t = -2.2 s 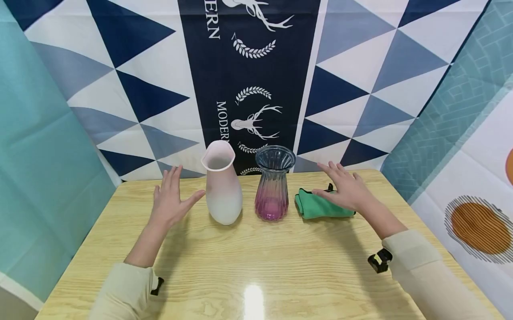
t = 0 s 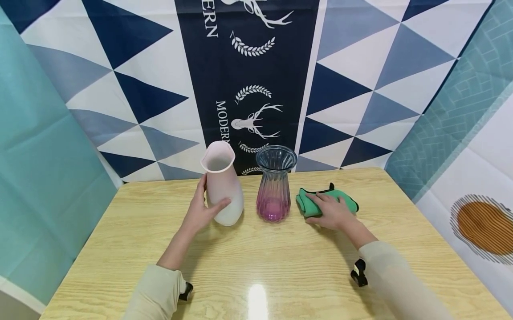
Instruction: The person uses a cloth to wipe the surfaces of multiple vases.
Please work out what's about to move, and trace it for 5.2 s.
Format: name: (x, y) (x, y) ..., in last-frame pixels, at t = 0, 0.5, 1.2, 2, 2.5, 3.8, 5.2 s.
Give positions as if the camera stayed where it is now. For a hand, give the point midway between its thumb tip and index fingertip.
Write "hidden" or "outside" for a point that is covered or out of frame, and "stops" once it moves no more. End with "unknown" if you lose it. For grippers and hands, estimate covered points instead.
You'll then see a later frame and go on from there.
green cloth: (321, 203) (320, 201) (315, 194) (320, 202) (316, 203) (278, 206) (245, 194)
right hand: (315, 206) (316, 202) (320, 189) (322, 181) (319, 182) (282, 186) (251, 178)

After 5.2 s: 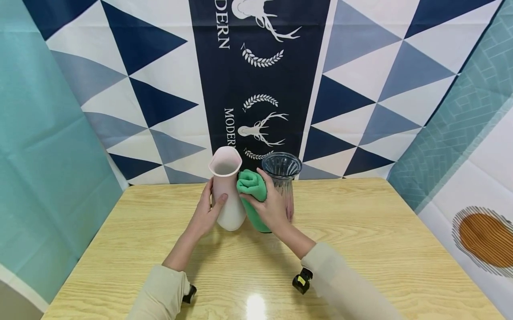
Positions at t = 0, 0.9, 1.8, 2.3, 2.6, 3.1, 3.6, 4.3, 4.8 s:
green cloth: (254, 197) (252, 207) (254, 206) (247, 198) (245, 200) (248, 215) (253, 227) (251, 198) (248, 194)
right hand: (257, 182) (255, 192) (258, 191) (249, 183) (247, 187) (252, 201) (255, 214) (255, 185) (251, 181)

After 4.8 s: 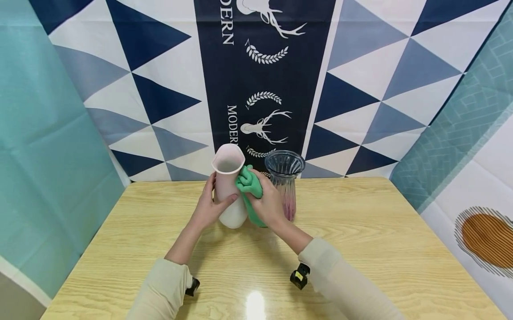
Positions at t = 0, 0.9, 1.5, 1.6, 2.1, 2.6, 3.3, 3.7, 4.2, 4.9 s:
green cloth: (251, 192) (255, 210) (256, 218) (256, 218) (255, 195) (252, 187) (253, 196) (254, 203) (258, 214) (259, 217)
right hand: (254, 180) (258, 197) (259, 206) (260, 205) (260, 182) (256, 173) (257, 182) (258, 190) (260, 200) (262, 203)

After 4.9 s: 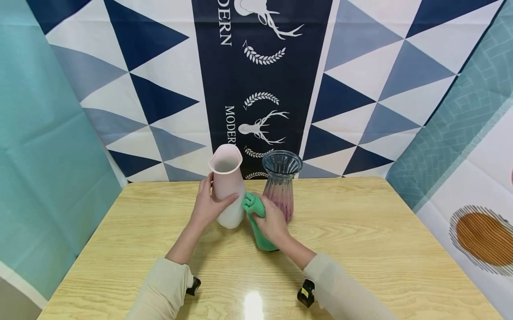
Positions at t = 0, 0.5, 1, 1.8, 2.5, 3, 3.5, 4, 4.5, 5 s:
green cloth: (256, 217) (252, 195) (250, 187) (253, 202) (255, 217) (258, 215) (254, 198) (252, 192) (253, 201) (256, 214)
right hand: (260, 202) (258, 184) (254, 173) (256, 188) (259, 204) (261, 201) (259, 184) (256, 177) (258, 186) (260, 199)

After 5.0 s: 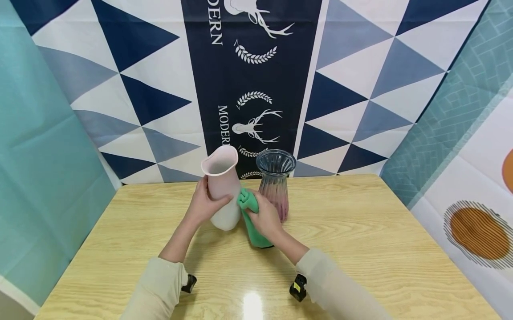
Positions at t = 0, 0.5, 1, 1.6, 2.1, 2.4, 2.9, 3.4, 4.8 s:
green cloth: (250, 213) (253, 223) (254, 214) (245, 191) (246, 198) (247, 205) (250, 215) (252, 223) (246, 194)
right hand: (254, 199) (255, 209) (256, 198) (249, 178) (249, 185) (251, 192) (253, 201) (254, 209) (250, 181)

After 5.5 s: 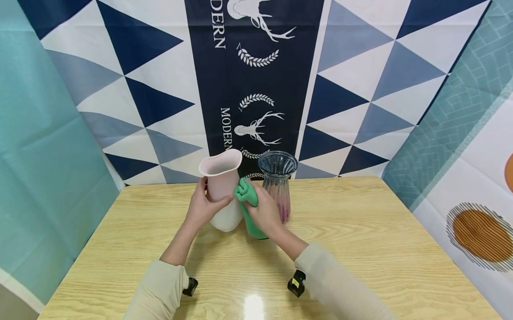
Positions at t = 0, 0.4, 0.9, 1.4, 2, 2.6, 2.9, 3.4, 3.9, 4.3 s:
green cloth: (248, 204) (250, 211) (253, 220) (254, 219) (249, 197) (245, 190) (245, 192) (248, 199) (251, 210) (254, 217)
right hand: (253, 190) (255, 198) (256, 207) (257, 204) (253, 184) (250, 179) (250, 179) (252, 185) (256, 195) (257, 201)

